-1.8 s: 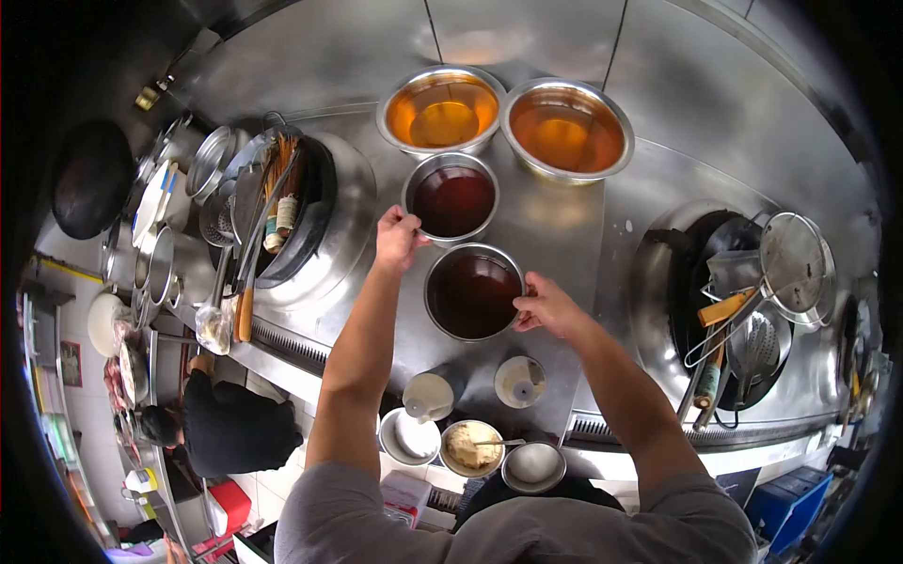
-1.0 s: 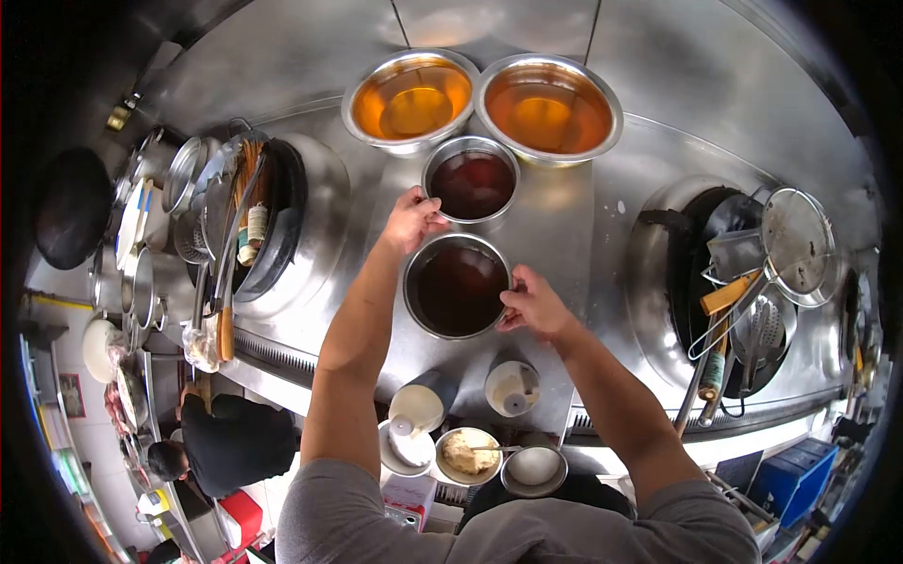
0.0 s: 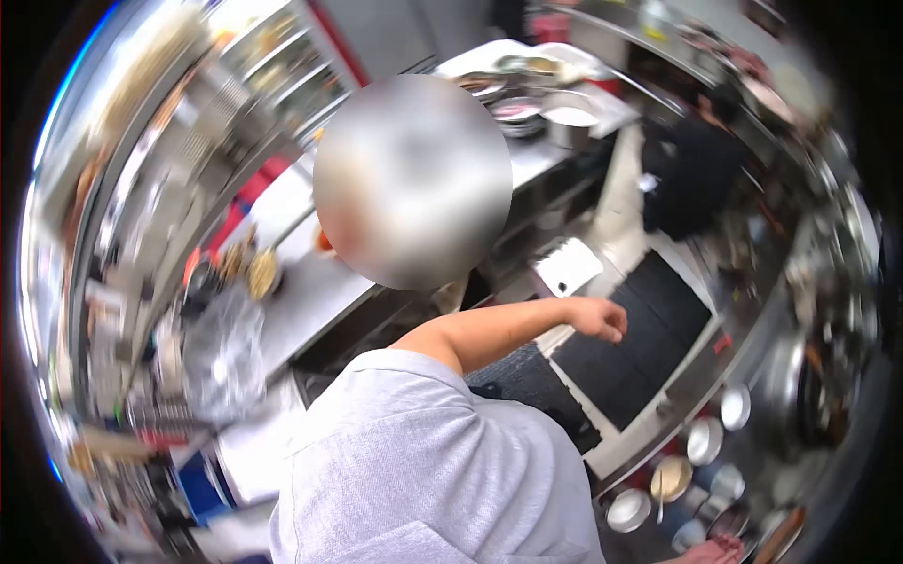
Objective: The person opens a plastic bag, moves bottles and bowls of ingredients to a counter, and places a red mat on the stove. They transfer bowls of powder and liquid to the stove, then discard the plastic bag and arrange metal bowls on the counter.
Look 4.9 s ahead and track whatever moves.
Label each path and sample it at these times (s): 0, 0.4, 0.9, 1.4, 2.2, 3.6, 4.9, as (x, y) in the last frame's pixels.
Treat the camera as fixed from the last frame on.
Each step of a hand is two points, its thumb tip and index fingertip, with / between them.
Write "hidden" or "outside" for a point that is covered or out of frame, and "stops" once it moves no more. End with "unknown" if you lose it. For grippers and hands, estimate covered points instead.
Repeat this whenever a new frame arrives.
clear plastic bag: (223, 352) (223, 352) (223, 352) (218, 367) (207, 376) (201, 379) (208, 374)
steel pot of black liquid: hidden hidden hidden (198, 394) (198, 394) (196, 394) (196, 344)
left hand: (618, 342)/(621, 333) (398, 342)/(402, 335) (241, 401)/(237, 399) (237, 403)/(234, 404) (225, 417)/(216, 422) (189, 389)/(186, 386) (196, 362)/(198, 366)
right hand: (738, 550)/(742, 542) (509, 353)/(511, 344) (313, 343)/(312, 340) (226, 397)/(217, 400) (182, 346)/(176, 344) (198, 386)/(202, 384) (199, 343)/(198, 338)

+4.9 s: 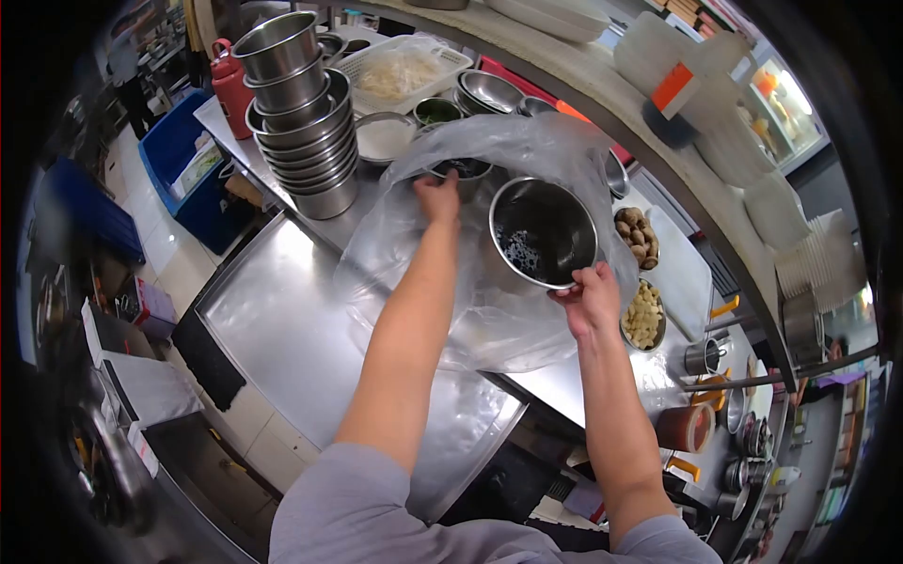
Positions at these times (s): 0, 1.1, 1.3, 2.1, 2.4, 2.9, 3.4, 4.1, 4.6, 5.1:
clear plastic bag: (480, 268) (553, 414) stops
steel pot of black liquid: (542, 234) (552, 248) (538, 251) (519, 240) (554, 228) (677, 424) outside outside hidden outside
steel pot of black liquid: (454, 164) (453, 339) (464, 362) (328, 253) (329, 248) (501, 361) (681, 531) outside outside outside
left hand: (450, 179)/(437, 178) (407, 349)/(410, 334) (411, 382)/(412, 367) (286, 295)/(281, 291) (282, 290)/(279, 287) (444, 424)/(449, 408) (658, 544)/(665, 539) outside outside outside
right hand: (574, 273)/(584, 270) (595, 276)/(601, 276) (577, 282)/(585, 281) (570, 274)/(580, 271) (622, 281)/(630, 279) (701, 472)/(708, 470) outside outside unknown

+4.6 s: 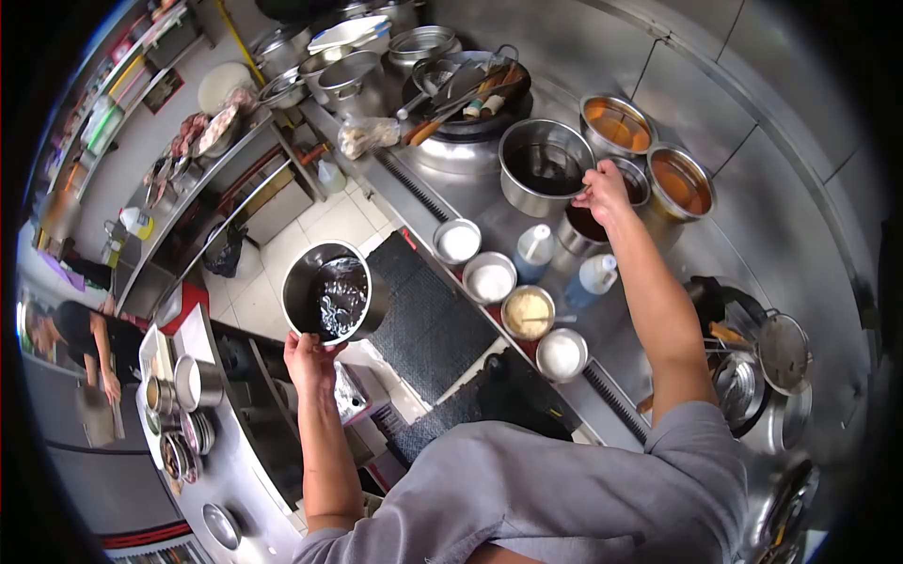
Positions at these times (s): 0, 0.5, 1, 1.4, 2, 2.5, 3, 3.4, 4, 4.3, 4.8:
steel pot of reddish-brown liquid: (583, 226) (583, 226) (583, 226) (583, 226) (583, 226) (596, 214) (592, 202) stops
steel pot of black liquid: (545, 165) (541, 165) (546, 182) (547, 179) (545, 183) stops
steel pot of black liquid: (332, 293) (374, 193) (478, 118) (549, 104) (570, 143) stops
left hand: (313, 337)/(309, 331) (349, 234)/(343, 228) (449, 134)/(446, 129) (527, 106)/(521, 104) (549, 140)/(545, 137) (541, 155)/(544, 154) (522, 156)/(524, 151) (398, 218)/(397, 212) (331, 521)/(324, 512) outside outside
right hand: (583, 177)/(593, 171) (569, 162)/(572, 153) (573, 175)/(573, 162) (572, 184)/(583, 172) (609, 198)/(620, 188) (620, 241)/(627, 234) (618, 235)/(625, 226) (622, 231)/(630, 227) (396, 371)/(377, 363) (388, 498)/(381, 498) outside

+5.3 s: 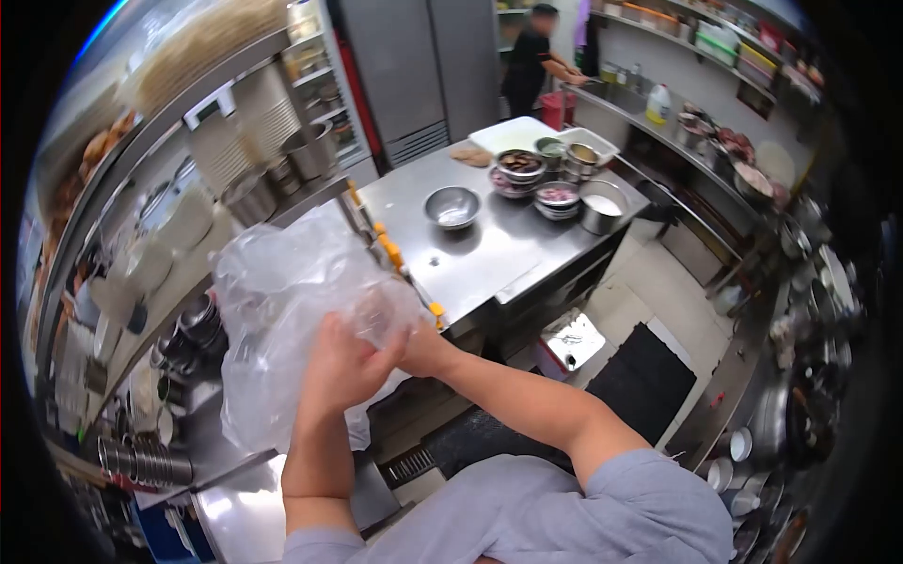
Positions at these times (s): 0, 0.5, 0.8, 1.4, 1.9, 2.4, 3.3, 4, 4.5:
clear plastic bag: (308, 317) (688, 212) (720, 251) (743, 228) (714, 182) (673, 131) (627, 172) stops
left hand: (397, 329)/(392, 307) (765, 265)/(759, 250) (764, 271)/(766, 251) (735, 229)/(721, 222) (723, 175)/(718, 171) (682, 122)/(676, 118) (642, 164)/(633, 156) (650, 143)/(641, 149) (643, 151)/(629, 148)
right hand: (366, 346)/(357, 306) (734, 246)/(735, 238) (758, 265)/(763, 258) (762, 226)/(764, 225) (720, 183)/(716, 177) (702, 172)/(696, 178) (644, 160)/(636, 159) stops

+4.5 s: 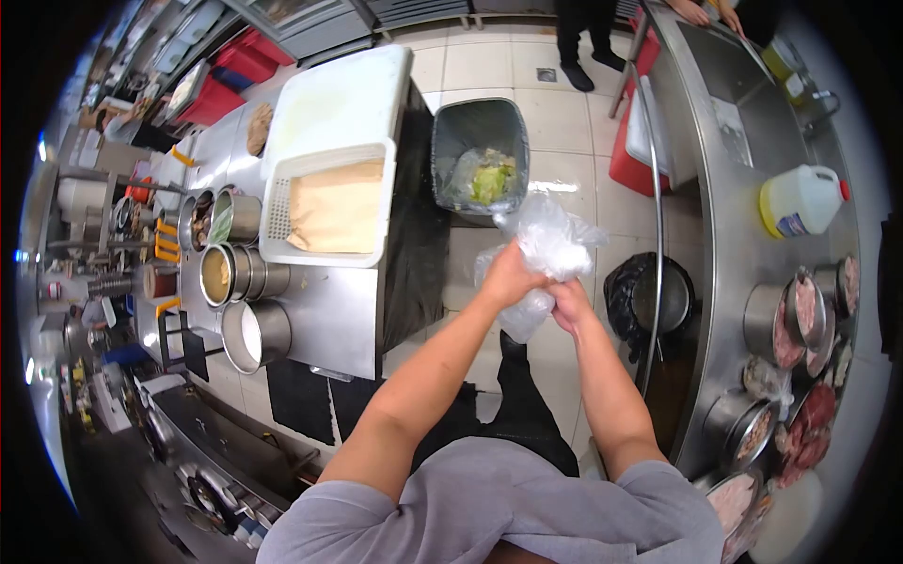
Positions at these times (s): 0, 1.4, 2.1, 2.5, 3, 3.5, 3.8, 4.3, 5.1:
steel pot of white powder: (254, 336) (254, 336) (260, 338) (204, 417) (183, 516) (257, 541) (259, 540) hidden hidden
left hand: (547, 282)/(534, 241) (326, 504)/(324, 500) (258, 479)/(255, 471) (200, 447)/(207, 446) (191, 531)/(192, 530) (262, 553)/(263, 552) (258, 558)/(261, 559) (152, 498)/(153, 500) (93, 302)/(90, 301)
right hand: (542, 284)/(541, 261) (273, 387)/(284, 369) (269, 357)/(268, 351) (205, 412)/(204, 405) (161, 488)/(161, 488) (181, 377)/(182, 376) (172, 379)/(172, 374) (168, 346)/(170, 342) (111, 314)/(112, 308)

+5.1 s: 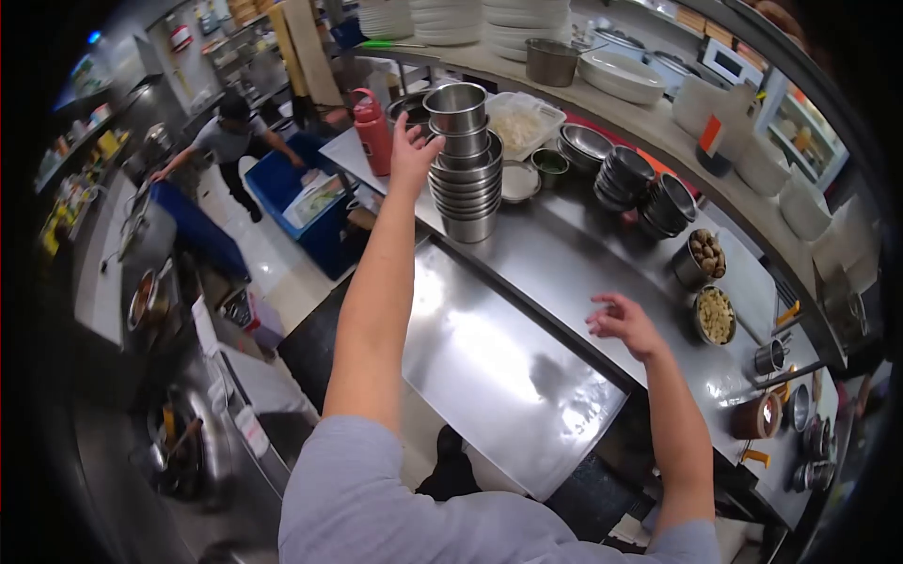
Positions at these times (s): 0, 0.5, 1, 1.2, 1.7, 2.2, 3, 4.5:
small steel bowl: (456, 107) (464, 100) (534, 78) (557, 275) (545, 339) (559, 336) (602, 380) (602, 380)
small steel bowl: (460, 140) (461, 130) (512, 126) (537, 308) (539, 369) (539, 369) (551, 371) (569, 414)
small steel bowl: (463, 159) (456, 149) (491, 158) (525, 319) (532, 377) (532, 377) hidden (515, 381)
left hand: (444, 145)/(406, 118) (460, 141)/(442, 103) (505, 153)/(496, 87) (525, 315)/(536, 262) (517, 332)/(515, 325) (540, 322)/(533, 327) (523, 359)/(516, 360) (494, 377)/(487, 376)
right hand: (598, 317)/(593, 299) (465, 150)/(491, 128) (540, 160)/(564, 129) (565, 312)/(575, 292) (584, 351)/(582, 348) (583, 353)/(592, 357) (571, 376)/(572, 376) (528, 393)/(541, 388)

